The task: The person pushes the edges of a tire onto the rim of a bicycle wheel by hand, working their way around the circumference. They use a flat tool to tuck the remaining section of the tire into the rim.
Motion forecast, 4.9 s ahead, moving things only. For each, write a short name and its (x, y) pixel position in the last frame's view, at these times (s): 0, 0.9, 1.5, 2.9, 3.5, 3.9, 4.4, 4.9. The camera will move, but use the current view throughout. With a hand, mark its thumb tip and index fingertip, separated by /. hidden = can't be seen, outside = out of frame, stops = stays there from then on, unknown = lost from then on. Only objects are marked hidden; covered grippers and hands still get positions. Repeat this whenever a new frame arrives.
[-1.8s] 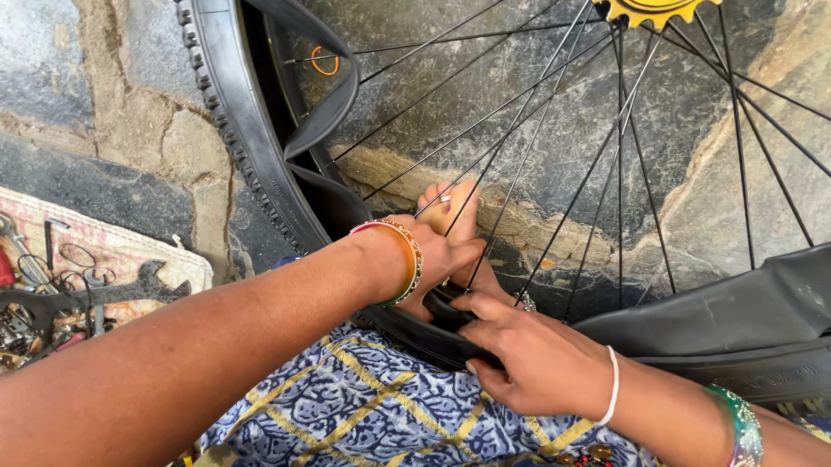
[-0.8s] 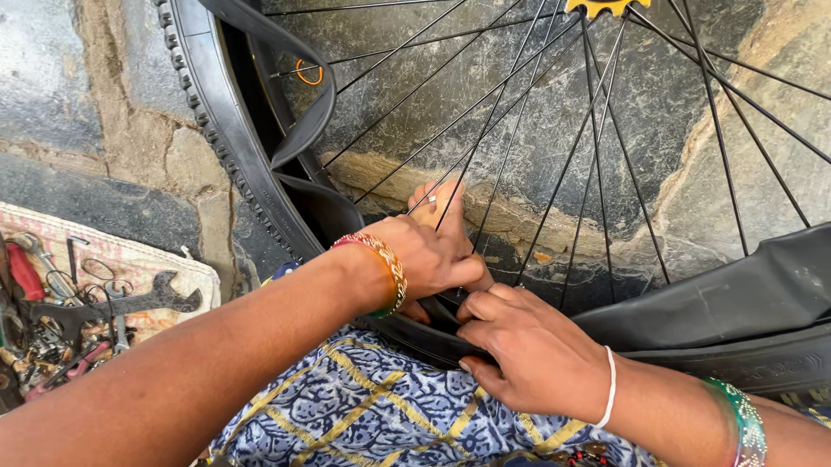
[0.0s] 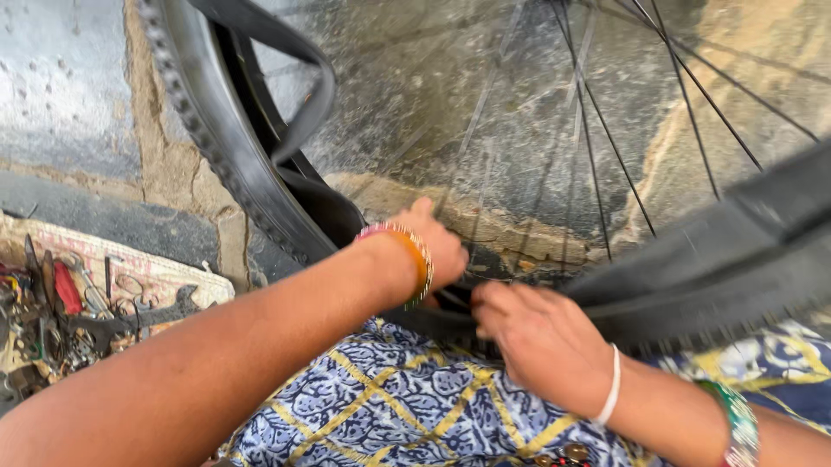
bicycle wheel with black tire: (506, 130) (497, 114) (500, 104) (496, 100) (493, 105) (507, 93) (554, 53) (558, 54)
black rubber inner tube: (701, 246) (694, 218) (700, 214) (706, 211) (701, 207) (723, 216) (757, 216) (762, 215)
left hand: (423, 305)/(425, 271) (436, 292)/(434, 250) (428, 286)/(434, 248) (422, 289)/(417, 245) (421, 285)/(416, 248) (412, 284)/(429, 240) (426, 243)/(434, 226) (411, 271)/(435, 212)
right hand: (491, 337)/(481, 320) (491, 323)/(485, 309) (492, 321)/(482, 307) (484, 319)/(469, 303) (485, 322)/(469, 301) (471, 320)/(465, 306) (460, 295)/(483, 267) (458, 258)/(463, 243)

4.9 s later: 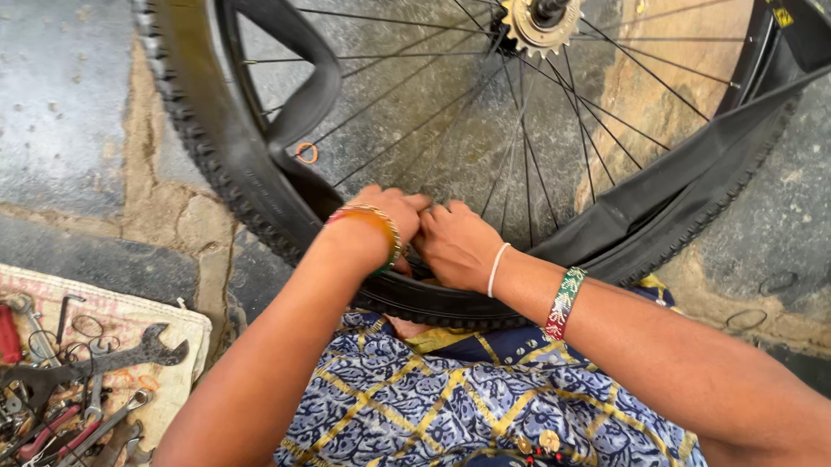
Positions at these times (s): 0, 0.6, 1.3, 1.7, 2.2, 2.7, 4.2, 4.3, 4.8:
bicycle wheel with black tire: (493, 110) (482, 118) (488, 124) (484, 125) (485, 124) (482, 129) (506, 103) (509, 95) (507, 88)
black rubber inner tube: (623, 208) (606, 212) (608, 217) (615, 215) (614, 214) (614, 207) (608, 214) (595, 196) (572, 175)
left hand: (393, 267)/(411, 221) (380, 315)/(392, 264) (380, 319)/(396, 270) (380, 316)/(396, 270) (383, 312)/(398, 271) (383, 314)/(397, 272) (373, 286)/(383, 234) (366, 268)/(378, 224) (359, 251)/(366, 208)
right hand: (430, 256)/(432, 246) (405, 256)/(405, 251) (407, 264)/(395, 248) (402, 265)/(408, 251) (401, 270)/(398, 245) (403, 269)/(407, 252) outside outside (783, 423)/(794, 416)

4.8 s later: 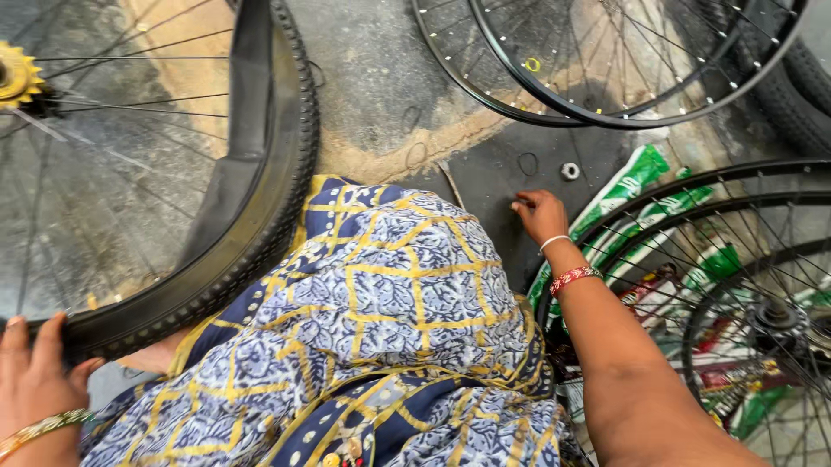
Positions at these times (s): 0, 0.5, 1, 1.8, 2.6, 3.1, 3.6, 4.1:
bicycle wheel with black tire: (97, 143) (39, 189) (42, 180) (47, 193) (56, 199) (50, 196) stops
black rubber inner tube: (240, 162) (249, 163) (213, 172) (183, 176) (188, 183) (181, 181) stops
small metal valve nut: (517, 202) hidden hidden (115, 305) (124, 317) (127, 317) (134, 320) (139, 319)
left hand: (99, 364)/(53, 329) (116, 350)/(88, 323) (122, 375)/(87, 331) (114, 378)/(88, 342) stops
right hand: (515, 204)/(518, 194) (522, 191)/(523, 184) (405, 145)/(407, 136) (118, 303)/(111, 304) (126, 315)/(119, 316) (130, 316)/(126, 317) (132, 320)/(135, 313) (137, 320)/(147, 305)

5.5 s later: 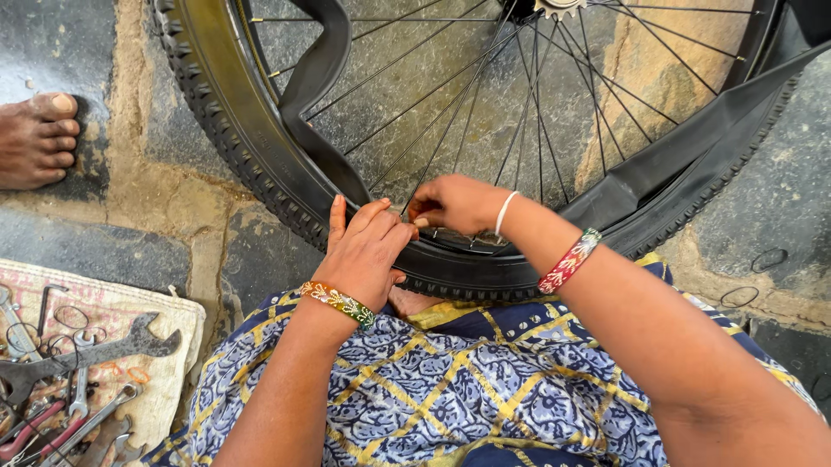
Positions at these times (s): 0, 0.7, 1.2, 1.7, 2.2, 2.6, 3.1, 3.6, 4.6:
black rubber inner tube: (626, 179) (627, 180) (626, 186) (621, 187) (627, 182) (629, 182) (637, 179) (654, 175) (649, 172)
left hand: (397, 276)/(412, 233) (400, 279)/(411, 234) (401, 283)/(414, 237) (398, 282)/(414, 234) (399, 279)/(413, 235) (399, 283)/(415, 228) (393, 257)/(407, 232) (402, 257)/(417, 241) (417, 218)/(410, 200)
right hand: (408, 223)/(414, 218) (407, 221)/(410, 214) (414, 233)/(417, 225) (413, 226)/(419, 224) (409, 218)/(416, 217) (413, 223)/(416, 216) (449, 248)/(445, 223) (453, 253)/(448, 248) (455, 231)/(455, 222)

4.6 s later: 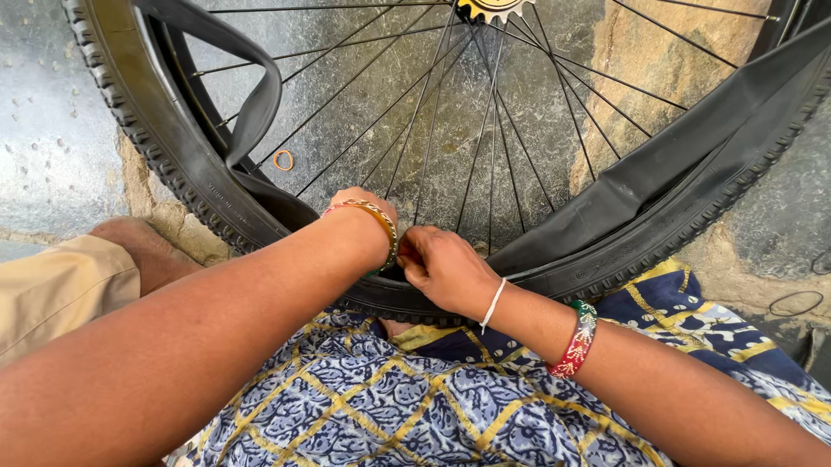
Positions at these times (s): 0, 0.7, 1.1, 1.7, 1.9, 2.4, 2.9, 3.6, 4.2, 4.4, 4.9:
bicycle wheel with black tire: (454, 110) (456, 110) (464, 105) (466, 86) (468, 83) (463, 86) (460, 86) (463, 80) (454, 87) (455, 85) (423, 86)
black rubber inner tube: (621, 188) (618, 186) (619, 183) (600, 190) (604, 185) (606, 183) (603, 184) (608, 184) (603, 186) (595, 184) (627, 172)
left hand: (376, 248)/(371, 229) (369, 276)/(366, 238) (363, 269)/(386, 218) (363, 262)/(392, 206) (366, 240)/(395, 204) (385, 213)/(391, 200) (364, 251)/(395, 204) (364, 249)/(393, 203) (365, 255)/(392, 204) (364, 254)/(391, 200) (385, 218)/(380, 180)
right hand: (406, 265)/(408, 254) (403, 239)/(397, 233) (376, 247)/(391, 244) (390, 227)/(400, 235) (388, 247)/(389, 248) (407, 242)/(399, 246) (400, 247)/(391, 242) (395, 250)/(392, 242) (385, 237)/(396, 238) (384, 238)/(395, 242) (377, 237)/(395, 213)

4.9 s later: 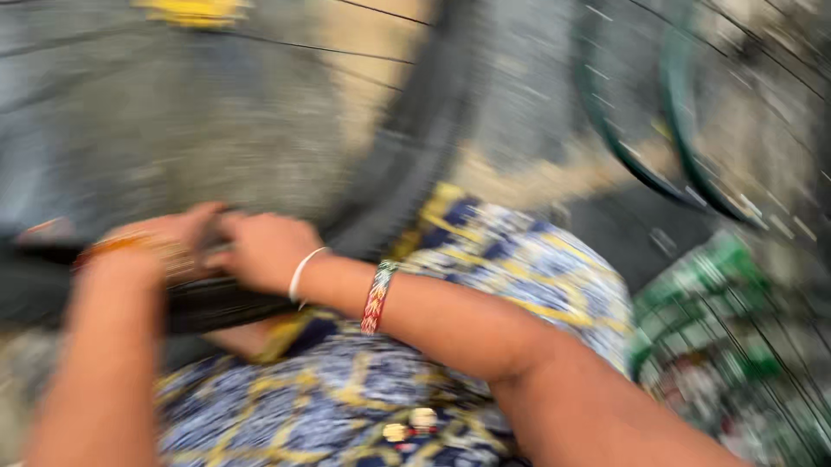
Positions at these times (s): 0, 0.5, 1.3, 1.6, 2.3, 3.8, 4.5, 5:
bicycle wheel with black tire: (208, 123) (267, 117) (235, 125) (229, 120) (228, 112) (218, 120) stops
black rubber inner tube: (405, 143) (367, 126) (395, 149) (382, 149) (383, 150) (373, 153) stops
small brass valve cap: hidden (618, 267) (371, 228) (238, 246) hidden hidden hidden hidden
left hand: (226, 251)/(209, 222) (206, 267)/(207, 195) (228, 211)/(226, 206) (212, 261)/(232, 193) (209, 262)/(224, 185) (215, 280)/(214, 179) (213, 290)/(214, 181) (211, 288)/(216, 183)
right hand: (217, 262)/(229, 238) (627, 259)/(634, 258) (393, 229)/(385, 221) (241, 246)/(233, 244) (239, 254)/(231, 253) (223, 266)/(232, 266) (218, 258)/(228, 255) (226, 268)/(233, 263)

